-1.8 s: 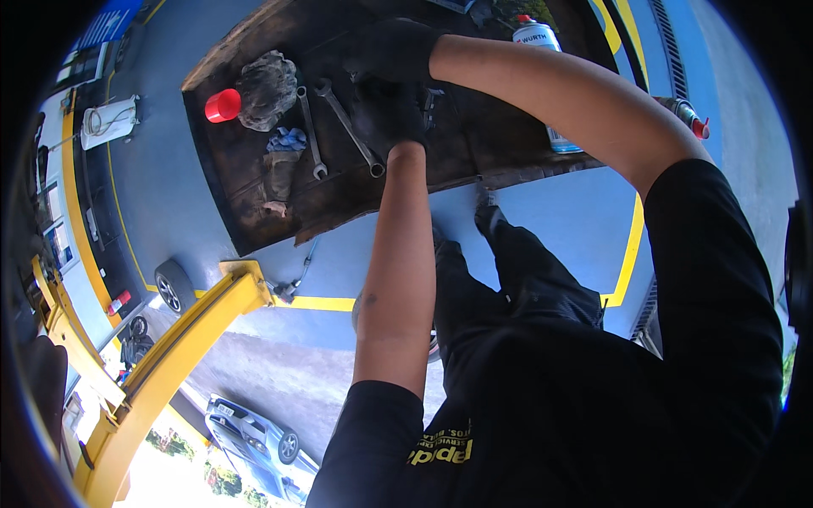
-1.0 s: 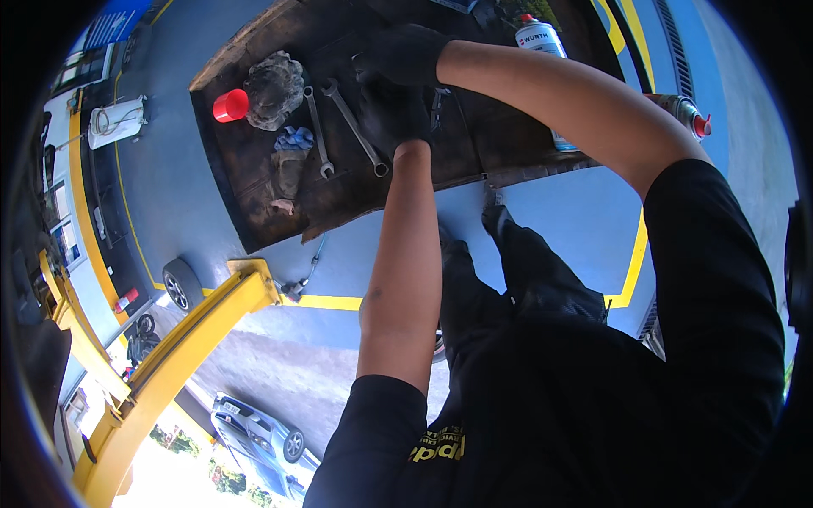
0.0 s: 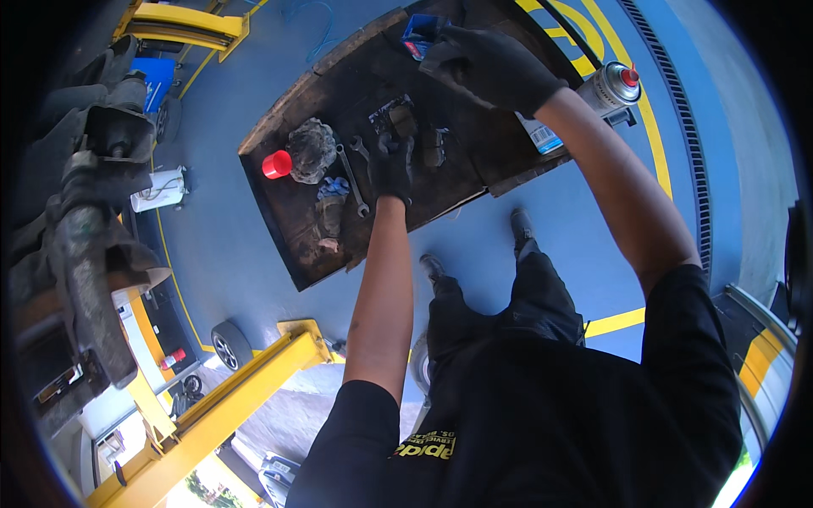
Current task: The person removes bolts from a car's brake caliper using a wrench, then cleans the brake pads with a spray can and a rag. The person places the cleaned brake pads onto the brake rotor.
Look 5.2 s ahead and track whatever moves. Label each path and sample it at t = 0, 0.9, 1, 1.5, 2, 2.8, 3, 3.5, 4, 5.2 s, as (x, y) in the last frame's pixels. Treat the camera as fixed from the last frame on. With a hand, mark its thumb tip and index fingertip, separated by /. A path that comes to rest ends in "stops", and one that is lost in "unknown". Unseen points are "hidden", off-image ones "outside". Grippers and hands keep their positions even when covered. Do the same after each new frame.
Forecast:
rusty brake rotor: hidden (37, 339) (37, 339) (37, 339) (32, 335) (44, 255) (34, 276) (30, 325) (31, 295) hidden
dark sandpaper sheet: (387, 137) (288, 242) (272, 263) (195, 385) (47, 324) hidden hidden hidden hidden hidden
small folded sandpaper scrap: (467, 91) hidden hidden hidden hidden (90, 393) (87, 382) hidden hidden hidden
left hand: (411, 136)/(398, 133) (189, 492)/(174, 488) (168, 472)/(155, 464) (149, 370)/(155, 346) (48, 334)/(42, 318) unknown
right hand: (450, 68)/(454, 50) (119, 333)/(110, 314) (123, 352)/(112, 329) (158, 413)/(144, 418) unknown

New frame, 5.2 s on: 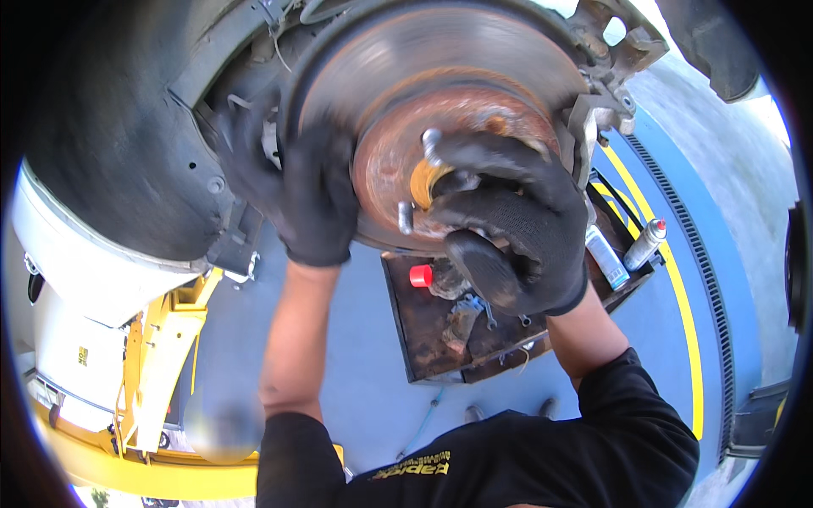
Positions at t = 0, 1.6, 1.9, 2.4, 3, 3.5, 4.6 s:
rusty brake rotor: (447, 140) (457, 151) (450, 134) (447, 139) (451, 132) (445, 142) (445, 157)
dark sandpaper sheet: (328, 137) hidden (368, 58) (328, 149) (335, 182) (337, 88) (341, 80)
small folded sandpaper scrap: hidden (404, 272) (444, 61) (414, 263) (432, 159) hidden hidden
left hand: (358, 93)/(341, 70) (364, 88)/(346, 80) (357, 88)/(332, 78) (352, 85)/(327, 74) (326, 111)/(300, 99) (331, 97)/(303, 85) (330, 116)/(310, 109)
right hand: (474, 227)/(455, 194) (424, 303)/(411, 291) (448, 190)/(427, 157) (417, 298)/(415, 284) (420, 237)/(421, 213) (414, 315)/(418, 304) (463, 277)/(444, 247)

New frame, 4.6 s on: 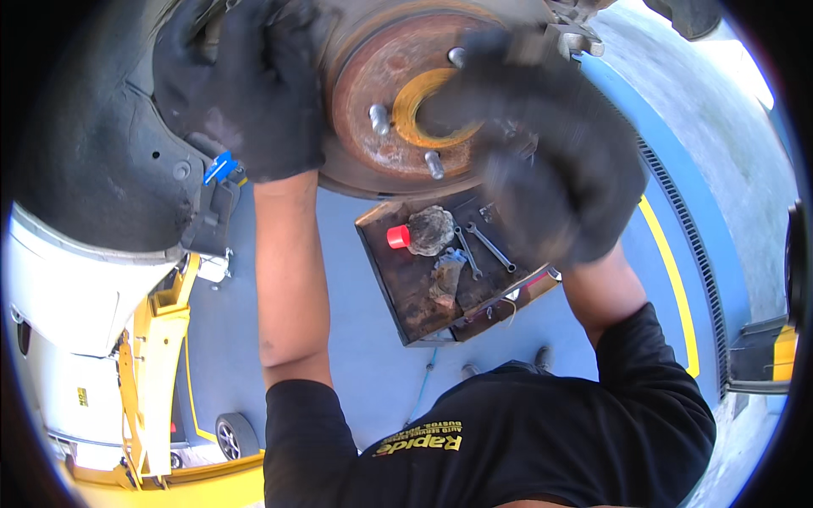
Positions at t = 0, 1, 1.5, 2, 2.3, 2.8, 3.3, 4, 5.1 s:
rusty brake rotor: (426, 83) (419, 102) stops
dark sandpaper sheet: (311, 28) (354, 295) (417, 321) (413, 292) (414, 304) stops
silver spray can with red nozzle and straw: (620, 183) (620, 183) (620, 183) (620, 183) (620, 183) (610, 178) (622, 174) (622, 218) (433, 304)
left hand: (300, 66)/(278, 63) (333, 287)/(330, 287) (391, 311)/(391, 310) (423, 287)/(417, 276) (497, 319)/(495, 308) (572, 302)/(568, 293) (514, 360)/(512, 351) (500, 328)/(503, 317) (477, 350)/(485, 333)
right hand: (463, 188)/(440, 158) (511, 291)/(502, 272) (567, 282)/(559, 275) (577, 200)/(591, 171) (574, 208)/(578, 183) (600, 181)/(623, 162) (595, 180)/(615, 167) (632, 195)/(675, 150) (434, 331)/(370, 274)

